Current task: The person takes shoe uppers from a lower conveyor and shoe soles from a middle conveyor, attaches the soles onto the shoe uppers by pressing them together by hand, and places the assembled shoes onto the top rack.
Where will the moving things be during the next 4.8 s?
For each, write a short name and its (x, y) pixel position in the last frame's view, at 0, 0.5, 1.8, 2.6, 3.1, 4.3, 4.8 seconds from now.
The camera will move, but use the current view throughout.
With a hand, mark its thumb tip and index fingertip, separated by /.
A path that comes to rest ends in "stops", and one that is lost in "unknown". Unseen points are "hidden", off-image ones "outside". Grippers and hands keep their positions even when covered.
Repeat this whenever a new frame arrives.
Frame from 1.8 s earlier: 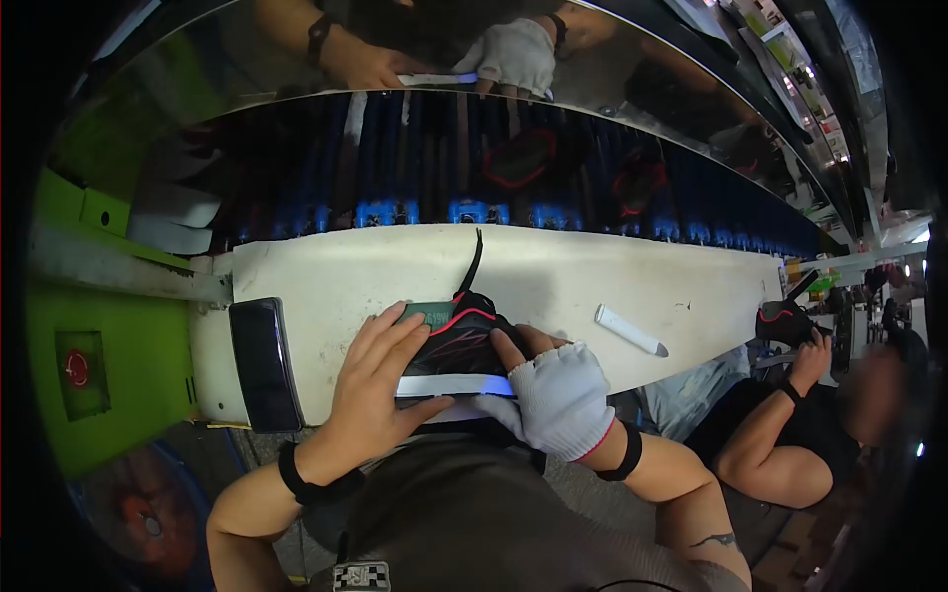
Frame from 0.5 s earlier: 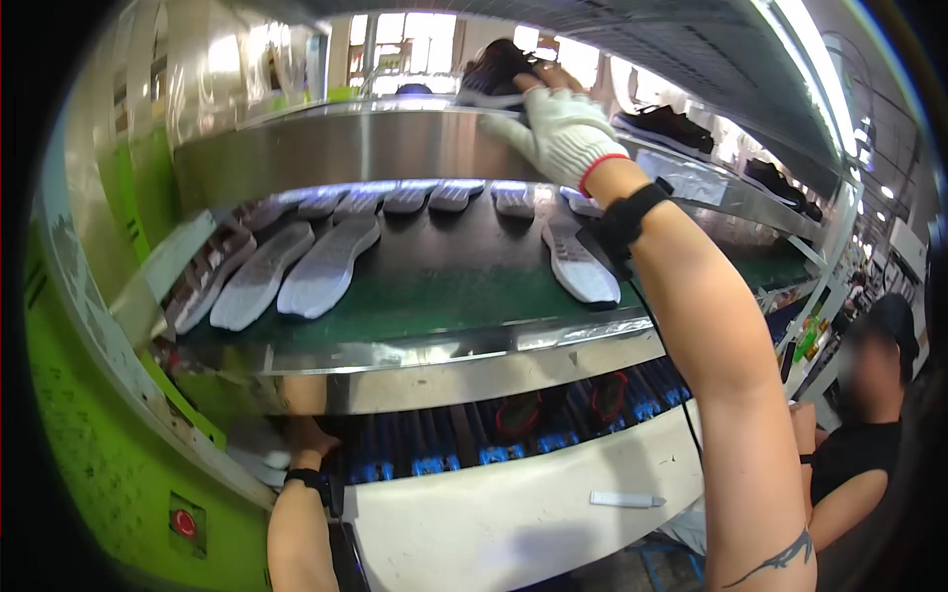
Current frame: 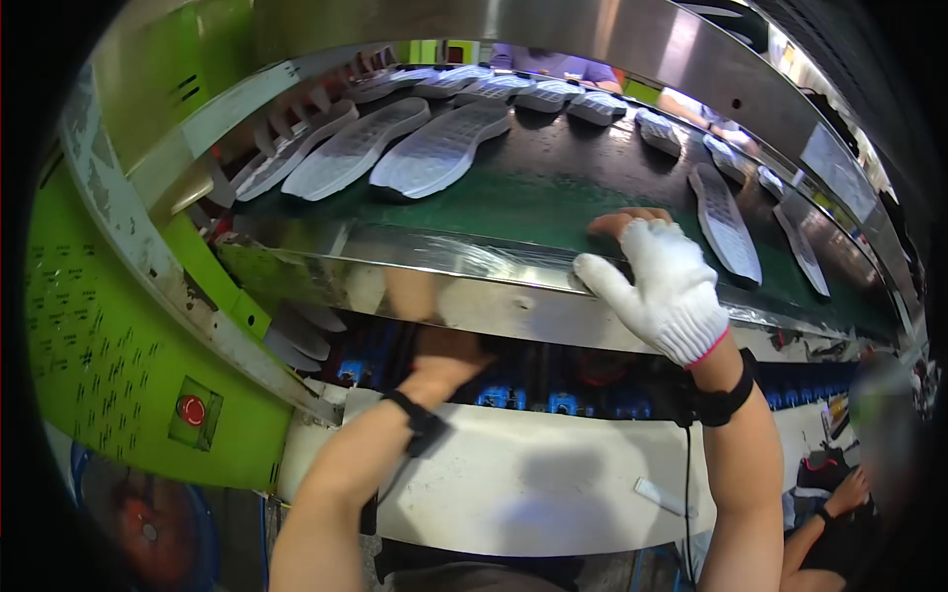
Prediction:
black shoe upper with red trim: hidden hidden (448, 491) (448, 491) (439, 470) (495, 506) (487, 485)
white and black shoe sole: (355, 148) (355, 148) (355, 148) (472, 288) (635, 511) (494, 556) (482, 526)
white and black shoe sole: (440, 149) (440, 149) (458, 141) (601, 197) stops
left hand: (494, 356)/(475, 313) (388, 298)/(375, 272) (353, 189)/(330, 167) (507, 453)/(519, 482) (503, 540)/(529, 506) (483, 549)/(465, 510) (485, 560)/(441, 526)
right hand: (588, 260)/(612, 226) (578, 264)/(600, 220) (398, 206)/(429, 186) (483, 412)/(486, 334) (638, 452)/(656, 433) (508, 548)/(540, 543) (497, 540)/(537, 532)

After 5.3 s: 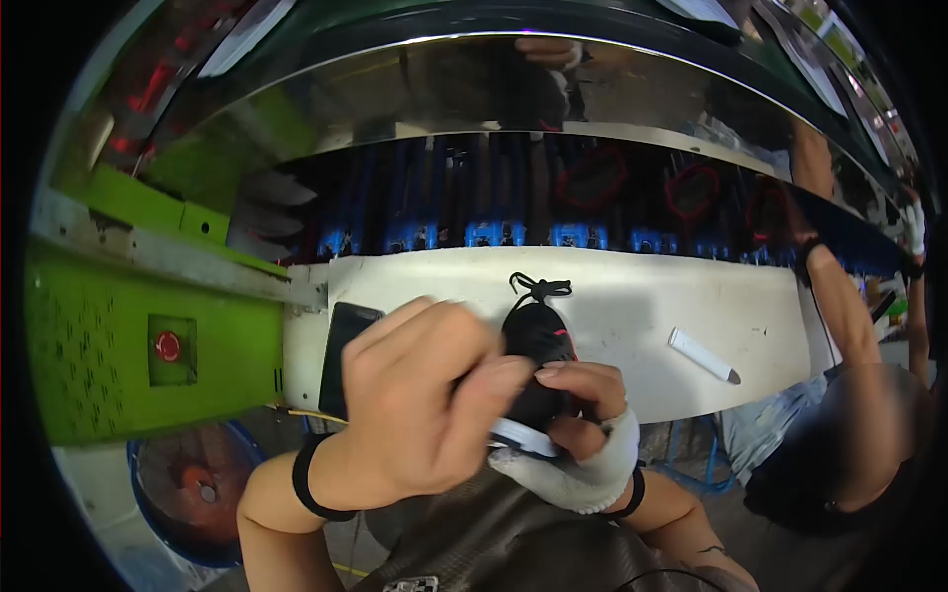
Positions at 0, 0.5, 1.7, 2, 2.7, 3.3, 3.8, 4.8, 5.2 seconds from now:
black shoe upper with red trim: (533, 363) (515, 357) (600, 334) (583, 324) (459, 388) (436, 366) (464, 340) (371, 340) (406, 362)
white and black shoe sole: (521, 438) (518, 407) (598, 371) (594, 359) (535, 403) (461, 366) (468, 336) (393, 327) (386, 408)
left hand: (524, 384)/(495, 351) (499, 332)/(455, 350) (588, 387)/(564, 344) (587, 395)/(559, 383) (486, 442)/(483, 342) (423, 406)/(418, 301) (456, 387)/(445, 285) (380, 385)/(371, 284) (343, 395)/(357, 348)
right hand: (495, 448)/(548, 422) (489, 425)/(533, 400) (607, 400)/(675, 310) (596, 397)/(654, 290) (624, 346)/(583, 344) (446, 419)/(453, 278) (499, 348)/(509, 239) (432, 377)/(443, 297) (450, 414)/(461, 341)

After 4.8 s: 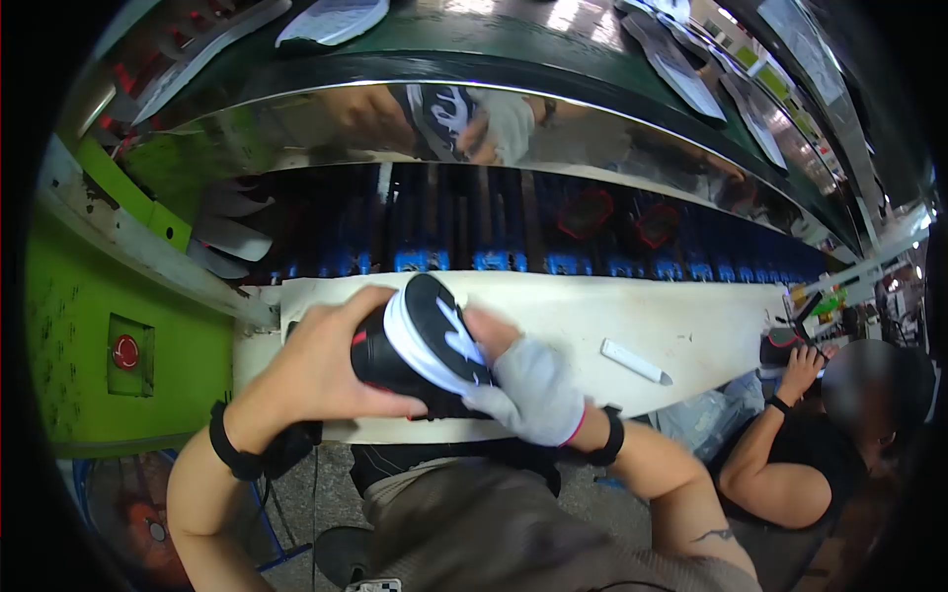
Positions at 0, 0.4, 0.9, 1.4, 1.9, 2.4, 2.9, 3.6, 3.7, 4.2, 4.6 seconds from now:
black shoe upper with red trim: (393, 360) (425, 381) (477, 379) (469, 371) (504, 364) hidden hidden hidden hidden hidden hidden
white and black shoe sole: (441, 337) (421, 432) (479, 421) (471, 412) (510, 397) hidden hidden hidden hidden hidden outside
left hand: (416, 405)/(403, 296) (363, 424)/(390, 366) (456, 438)/(450, 365) (455, 420)/(440, 365) (455, 342)/(447, 327) (382, 244)/(369, 211) (335, 218)/(310, 207) (359, 164)/(346, 148) (286, 175)/(269, 169) (321, 180)/(302, 168) (372, 207)/(324, 188)
right hand: (464, 393)/(474, 310) (472, 432)/(470, 359) (507, 423)/(529, 363) (495, 418)/(522, 366) (552, 395)/(601, 347) unknown

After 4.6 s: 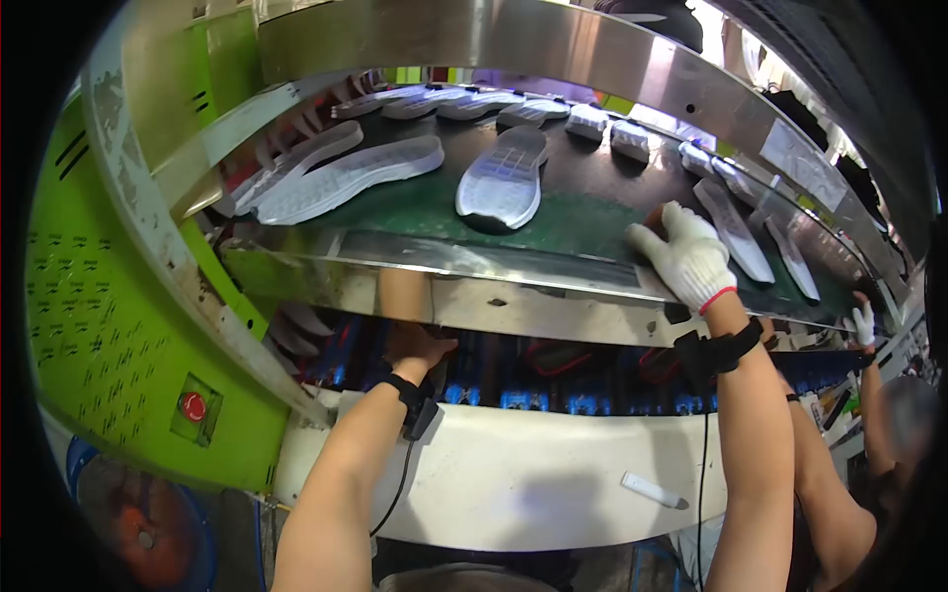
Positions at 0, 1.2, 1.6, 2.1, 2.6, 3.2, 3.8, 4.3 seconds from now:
white and black shoe sole: (350, 179) (350, 179) (350, 179) (365, 176) (402, 171) (730, 293) (607, 484) (526, 549)
white and black shoe sole: (502, 178) (513, 169) (601, 191) (644, 219) stops
black shoe upper with red trim: hidden (520, 509) (445, 508) (437, 510) (422, 508) (432, 502) (490, 502) (517, 500)
left hand: (454, 342)/(408, 315) (499, 526)/(499, 468) (470, 539)/(405, 471) (461, 526)/(415, 479) (439, 529)/(399, 474) (417, 519)/(423, 469) (481, 525)/(475, 465) (514, 574)/(472, 525)
right hand: (635, 228)/(660, 230) (466, 244)/(493, 205) (623, 246)/(647, 239) (274, 242)/(301, 197) (308, 231)/(348, 188) (804, 346)/(848, 333) (663, 456)/(631, 450) (522, 539)/(557, 530)

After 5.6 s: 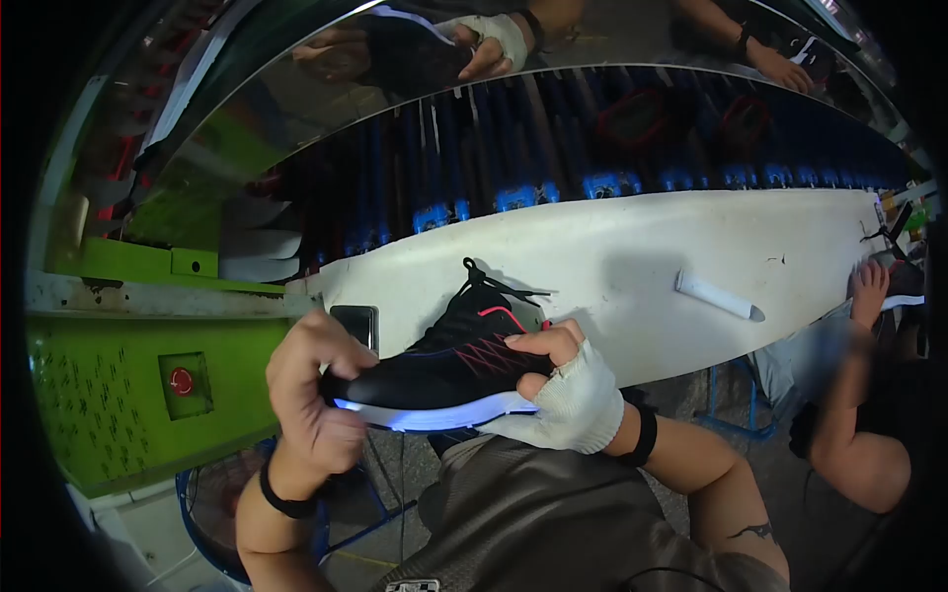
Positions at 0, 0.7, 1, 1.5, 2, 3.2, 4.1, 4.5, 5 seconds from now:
white and black shoe sole: (437, 413) (431, 396) (477, 399) (597, 343) (559, 352) (489, 303) (445, 411) (435, 394) (481, 350)
black shoe upper with red trim: (452, 363) (444, 339) (463, 355) (575, 300) (541, 305) (419, 340) (396, 406) (414, 343) (472, 311)
left hand: (368, 416)/(346, 356) (441, 386)/(383, 320) (389, 301)/(418, 343) (556, 366)/(516, 324) (547, 375)/(490, 341) (379, 391)/(355, 297) (376, 445)/(361, 362) (353, 410)/(360, 356) (449, 343)/(426, 304)
right hand: (494, 419)/(534, 392) (452, 404)/(476, 382) (513, 402)/(537, 341) (554, 385)/(613, 262) (519, 373)/(550, 287) (438, 342)/(422, 222) (463, 422)/(416, 302) (466, 398)/(470, 331) (503, 357)/(522, 303)

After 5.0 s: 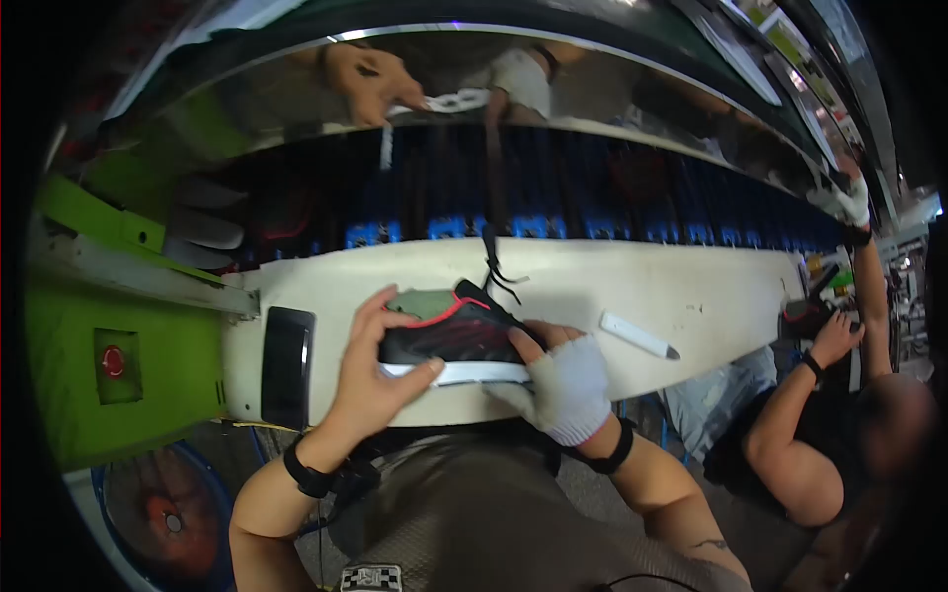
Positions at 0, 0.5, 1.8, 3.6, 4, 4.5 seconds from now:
white and black shoe sole: (456, 373) (716, 100) hidden hidden hidden hidden
black shoe upper with red trim: (452, 332) outside hidden hidden hidden hidden
black shoe upper with red trim: hidden hidden hidden (399, 339) (388, 274) (428, 362)
white and black shoe sole: hidden (233, 0) (233, 0) (577, 303) (582, 315) (469, 427)
left hand: (434, 364)/(413, 319) (337, 286)/(257, 140) (313, 153)/(293, 131) (466, 408)/(496, 378) (399, 291)/(376, 240) (426, 411)/(410, 342)

